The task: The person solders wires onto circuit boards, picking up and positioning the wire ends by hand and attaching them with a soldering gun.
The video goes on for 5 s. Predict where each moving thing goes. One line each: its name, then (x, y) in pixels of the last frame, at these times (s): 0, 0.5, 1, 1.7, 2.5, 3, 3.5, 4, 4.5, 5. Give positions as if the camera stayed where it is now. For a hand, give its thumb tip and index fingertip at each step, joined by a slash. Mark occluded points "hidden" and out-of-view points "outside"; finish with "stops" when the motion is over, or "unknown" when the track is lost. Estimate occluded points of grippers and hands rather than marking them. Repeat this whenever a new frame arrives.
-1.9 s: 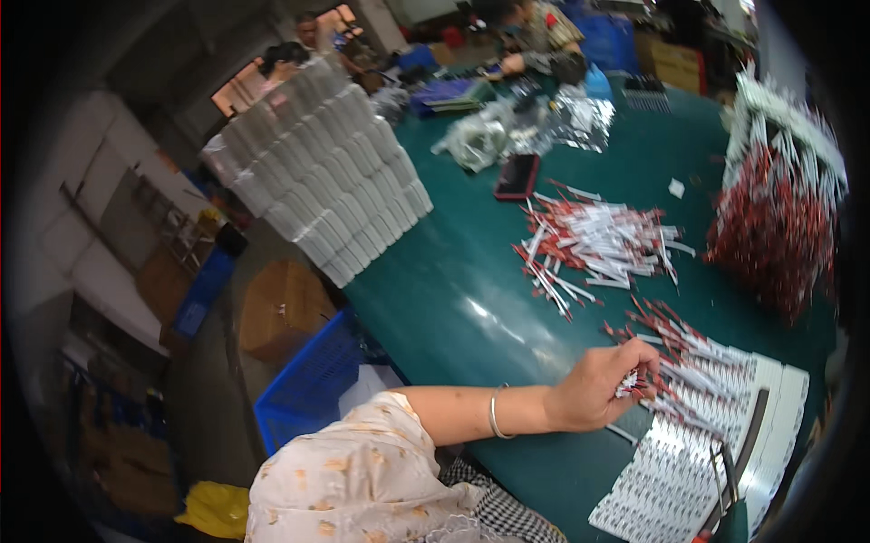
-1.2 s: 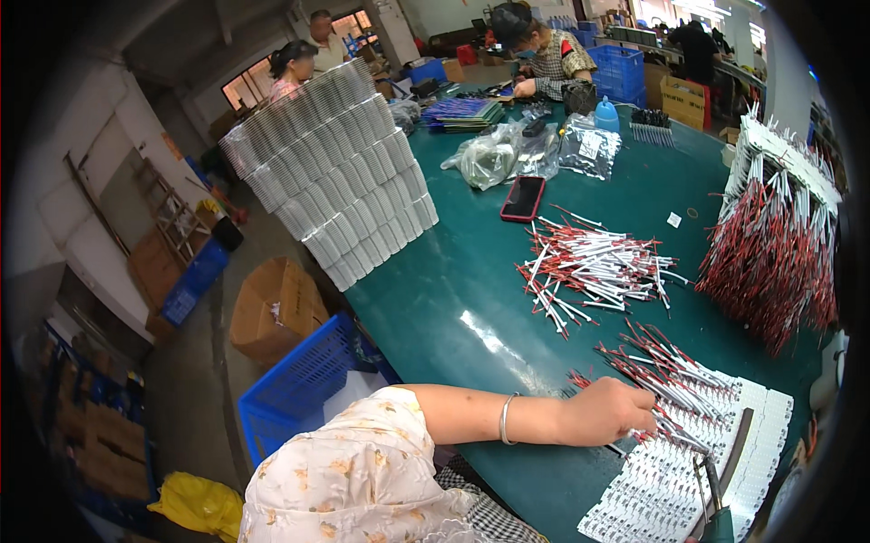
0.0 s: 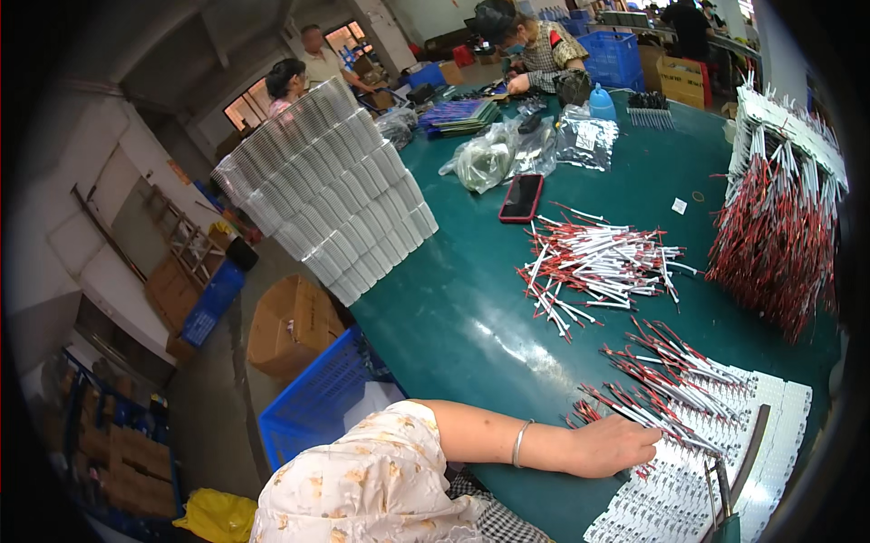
green soldering gun: (730, 521) (719, 534) outside outside outside outside outside outside outside outside
left hand: (628, 460)/(638, 453) (627, 464)/(637, 456) (619, 467)/(637, 459) (608, 458)/(643, 459) (607, 452)/(643, 460) (606, 453)/(643, 459) (606, 453)/(644, 459) (606, 454)/(644, 460) (618, 449)/(641, 463) (612, 454)/(641, 464)

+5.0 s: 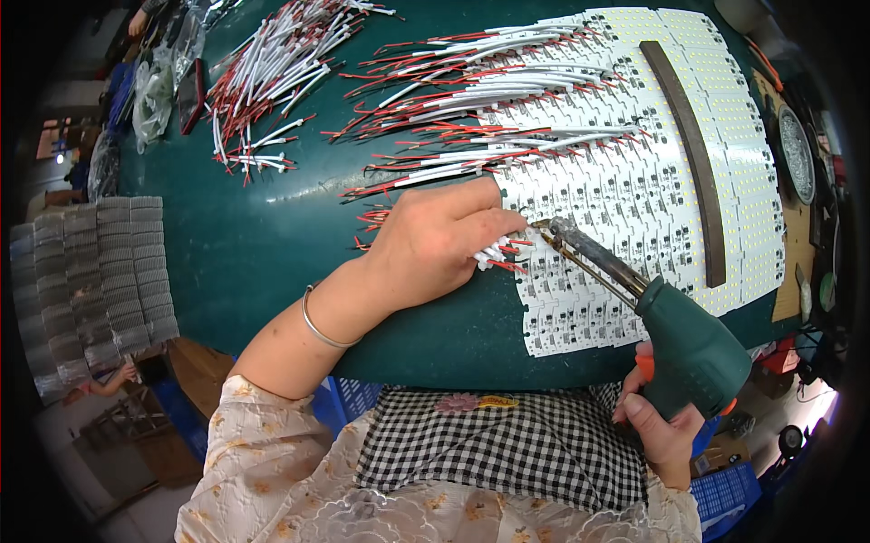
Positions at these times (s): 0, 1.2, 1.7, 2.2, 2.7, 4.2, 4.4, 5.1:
green soldering gun: (669, 318) (737, 300) (722, 303) (715, 299) (695, 296) (693, 319) (680, 316) (668, 324)
handful of red and white wires: (449, 244) (446, 222) (457, 232) (457, 241) stops
left hand: (469, 236)/(516, 223) (467, 208)/(519, 148) (468, 221)/(536, 172) (477, 221)/(530, 206) (487, 220)/(527, 207) (481, 224)/(536, 216) (469, 231)/(537, 220) (474, 230)/(533, 218)
right hand: (624, 398)/(645, 346) (688, 388)/(703, 320) (677, 386)/(691, 325) (678, 386)/(691, 325) (651, 386)/(676, 316) (650, 398)/(668, 344) (636, 397)/(654, 345) (626, 407)/(639, 375)

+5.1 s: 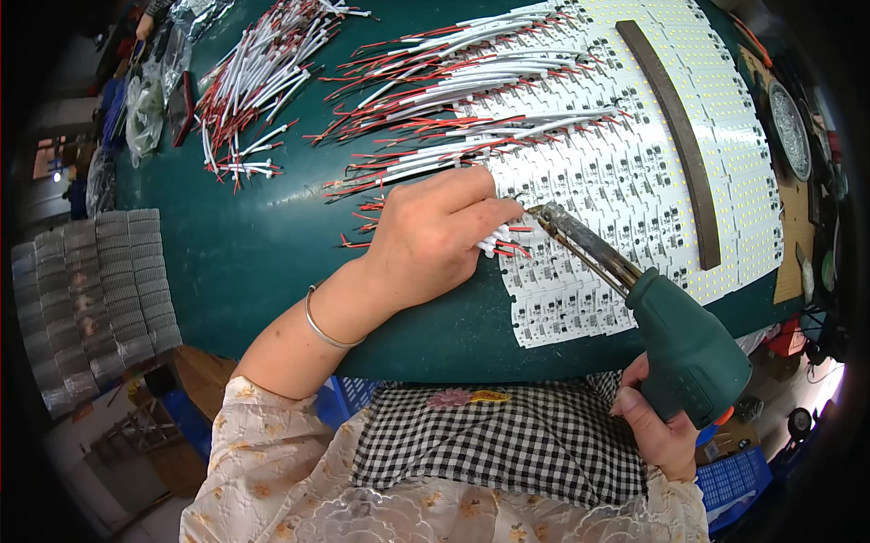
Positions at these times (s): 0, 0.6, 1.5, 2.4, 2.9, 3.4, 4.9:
green soldering gun: (663, 310) (766, 273) (829, 280) (714, 287) (709, 280) (704, 273) (702, 296)
left hand: (457, 224)/(514, 207) (458, 227)/(511, 212) (458, 214)/(526, 183) (483, 218)/(525, 196) (502, 217)/(524, 196) (498, 215)/(522, 196) (479, 210)/(532, 200)
right hand: (623, 397)/(635, 363) (720, 364)/(733, 292) (778, 354)/(794, 279) (674, 376)/(692, 305) (660, 377)/(684, 299) (663, 367)/(684, 296) (663, 378)/(680, 320)

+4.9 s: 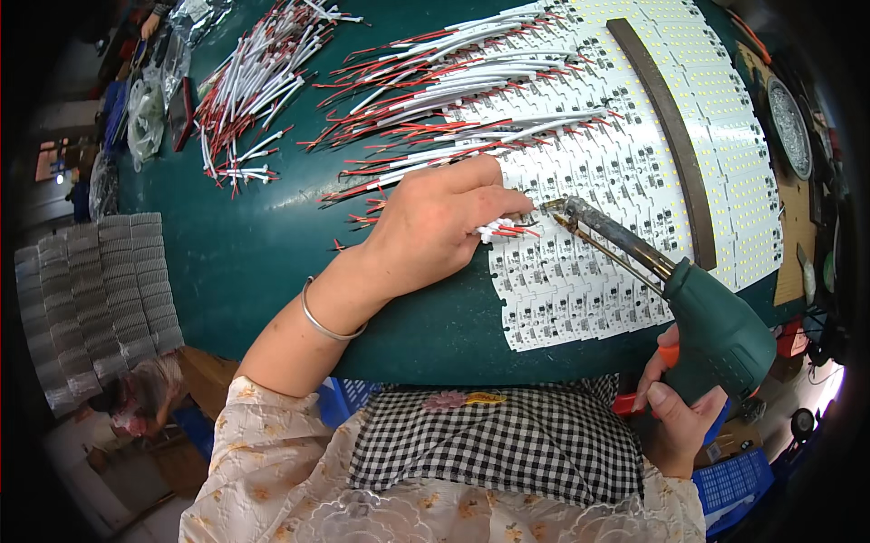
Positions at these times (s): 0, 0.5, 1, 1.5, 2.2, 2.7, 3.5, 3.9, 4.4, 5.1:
green soldering gun: (697, 300) (673, 311) (745, 276) (756, 260) (734, 283) (724, 284) (696, 277) (710, 285) (721, 301) (688, 314)
handful of red and white wires: (446, 227) (446, 233) (444, 237) (403, 187) (450, 225) (454, 228) stops
left hand: (471, 214)/(522, 204) (471, 219)/(523, 206) (480, 230)/(525, 210) (467, 151)/(454, 129) (471, 211)/(537, 189) (476, 209)/(536, 186) (485, 213)/(537, 190) (492, 211)/(538, 191) (487, 214)/(539, 197) (493, 217)/(540, 203)
right hand: (656, 384)/(675, 324) (622, 399)/(650, 343) (693, 374)/(711, 297) (705, 362)/(721, 278) (684, 380)/(708, 302) (677, 376)/(695, 305) (650, 369)/(671, 308) (652, 369)/(675, 310) (672, 383)/(694, 320) (635, 397)/(663, 337)

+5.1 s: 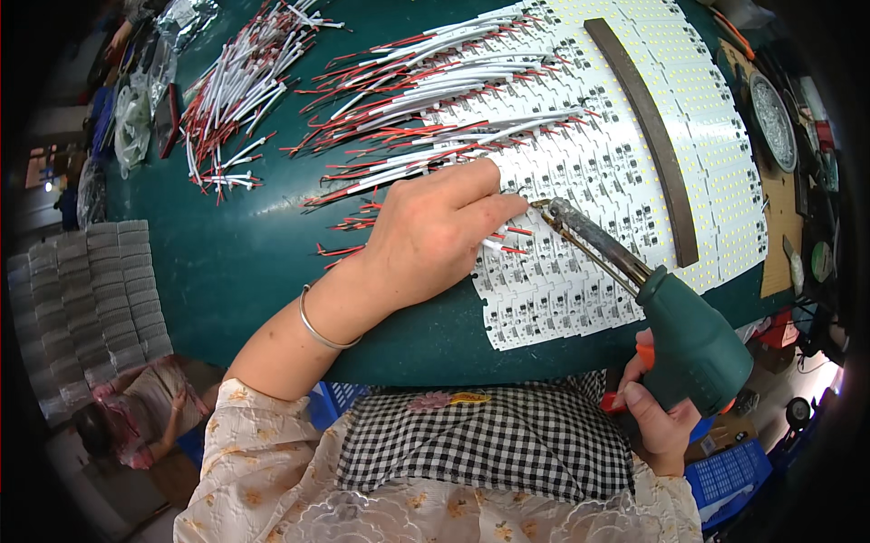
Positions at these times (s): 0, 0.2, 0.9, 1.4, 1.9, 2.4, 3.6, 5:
green soldering gun: (672, 308) (668, 311) (731, 289) (734, 287) (717, 288) (708, 284) (721, 280) (707, 304)
handful of red and white wires: (435, 235) (435, 236) (444, 230) (447, 225) (452, 226) (462, 225) (465, 225) (452, 216)
left hand: (472, 218)/(519, 203) (471, 218)/(518, 201) (480, 221)/(518, 205) (474, 207)/(543, 179) (473, 210)/(529, 192) (477, 214)/(534, 191) (483, 210)/(533, 188) (478, 211)/(538, 200)
right hand: (621, 392)/(648, 332) (618, 400)/(646, 339) (683, 375)/(699, 311) (677, 380)/(701, 302) (672, 372)/(686, 308) (661, 373)/(678, 307) (676, 358)/(691, 302) (654, 385)/(674, 330)

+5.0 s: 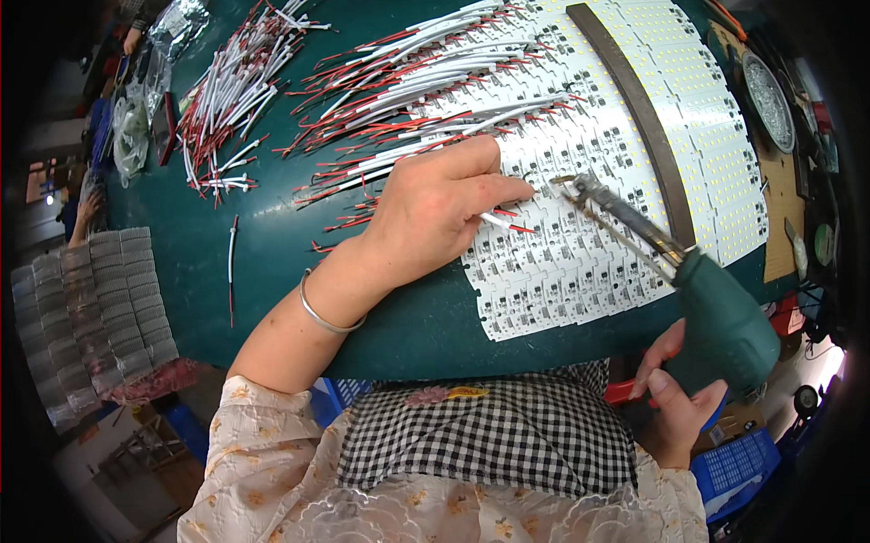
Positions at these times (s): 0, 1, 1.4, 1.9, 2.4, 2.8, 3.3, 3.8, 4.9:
green soldering gun: (707, 289) (743, 246) (745, 253) (739, 281) (715, 269) (705, 266) (716, 266) (732, 283) (722, 292)
handful of red and white wires: (442, 208) (213, 244) (237, 233) (459, 213) (478, 203) (479, 205) (482, 207) (481, 209) (488, 224)
single white wire with red ends: (231, 267) (205, 263) hidden hidden hidden hidden hidden hidden hidden
left hand: (469, 202)/(528, 188) (231, 225)/(222, 227) (257, 224)/(251, 212) (461, 197)/(521, 164) (485, 193)/(533, 165) (483, 194)/(531, 169) (492, 189)/(532, 168) (496, 189)/(533, 166) (500, 207)/(541, 181)
right hand: (654, 374)/(674, 317) (689, 343)/(711, 259) (684, 348)/(703, 268) (692, 364)/(706, 295) (673, 351)/(688, 288) (664, 347)/(677, 294) (663, 345)/(679, 286) (689, 359)/(702, 299) (667, 367)/(688, 313)

